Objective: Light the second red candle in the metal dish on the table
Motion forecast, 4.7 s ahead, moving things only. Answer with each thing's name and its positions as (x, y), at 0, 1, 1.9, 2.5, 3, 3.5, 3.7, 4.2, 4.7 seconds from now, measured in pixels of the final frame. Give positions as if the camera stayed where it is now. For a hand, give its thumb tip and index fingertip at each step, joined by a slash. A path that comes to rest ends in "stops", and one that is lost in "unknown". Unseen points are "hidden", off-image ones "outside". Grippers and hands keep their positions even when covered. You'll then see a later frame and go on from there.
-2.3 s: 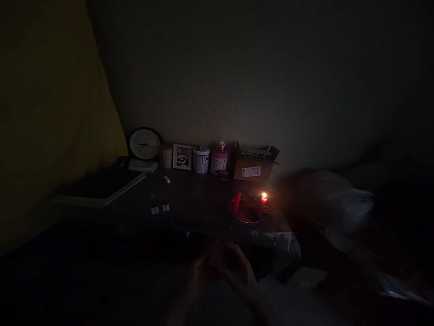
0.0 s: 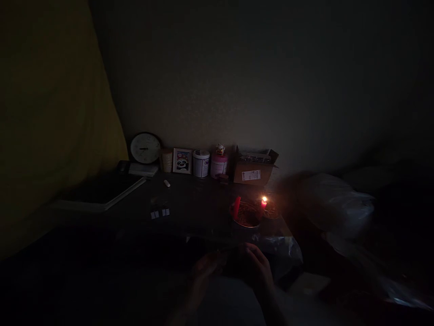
small matchbox: (221, 261) (220, 262) (226, 250) (227, 250) (228, 251) (226, 250) (206, 252) (198, 255) (195, 255)
wooden matchstick: hidden (240, 251) (241, 246) (241, 242) (239, 247) (249, 242) (258, 235) (262, 227) (260, 224)
left hand: (216, 258)/(219, 254) (216, 257)/(220, 255) (210, 246)/(215, 243) (224, 244)/(224, 240) (215, 247)/(217, 243) (222, 248)/(220, 243) (209, 247)/(205, 242) (199, 248)/(196, 245) (197, 250)/(196, 246)
right hand: (245, 249)/(243, 247) (245, 249)/(241, 245) (242, 254)/(232, 250) (249, 252)/(241, 245) (249, 256)/(240, 250) (254, 248)/(249, 244) (265, 241)/(260, 238) (270, 234)/(265, 231) (266, 230)/(263, 227)

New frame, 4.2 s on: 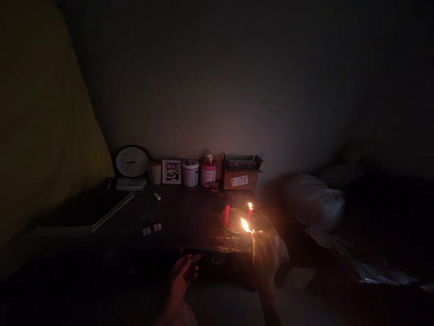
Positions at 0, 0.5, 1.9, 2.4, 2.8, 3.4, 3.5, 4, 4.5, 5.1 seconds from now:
wooden matchstick: (250, 231) (247, 228) (236, 212) (233, 208) (232, 207) (232, 207) (232, 207) (232, 207) (232, 207) (244, 206)
left hand: (193, 259)/(190, 256) (191, 261)/(190, 257) (186, 268)/(188, 259) (189, 273)/(188, 261) (186, 272)/(186, 262) (187, 270)/(186, 264) (188, 271)/(185, 263) (183, 264)/(186, 259) (182, 261)/(186, 255) (188, 258)/(191, 256)
right hand: (256, 237)/(252, 234) (253, 234)/(250, 231) (240, 216)/(238, 214) (237, 212)/(236, 210) (236, 209)/(234, 210) (234, 209)/(233, 210) (234, 208)/(233, 210) (233, 208)/(233, 210) (234, 208)/(233, 210) (253, 210)/(251, 210)

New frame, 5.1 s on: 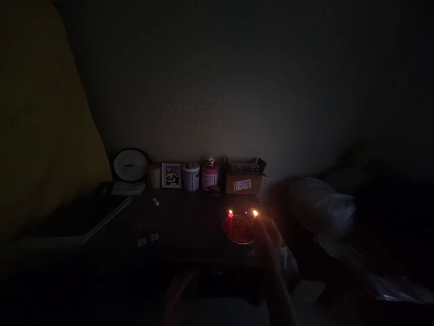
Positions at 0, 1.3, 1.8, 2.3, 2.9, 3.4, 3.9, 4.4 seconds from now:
small matchbox: (187, 282) hidden (205, 284) (210, 287) stops
wooden matchstick: (250, 216) (268, 222) hidden hidden hidden hidden hidden hidden
right hand: (260, 221)/(257, 220) (272, 224)/(271, 222) (225, 275)/(221, 274) (212, 291)/(211, 283) (211, 292)/(211, 285) (211, 293)/(211, 285) (211, 294)/(211, 285) (210, 297)/(210, 284)

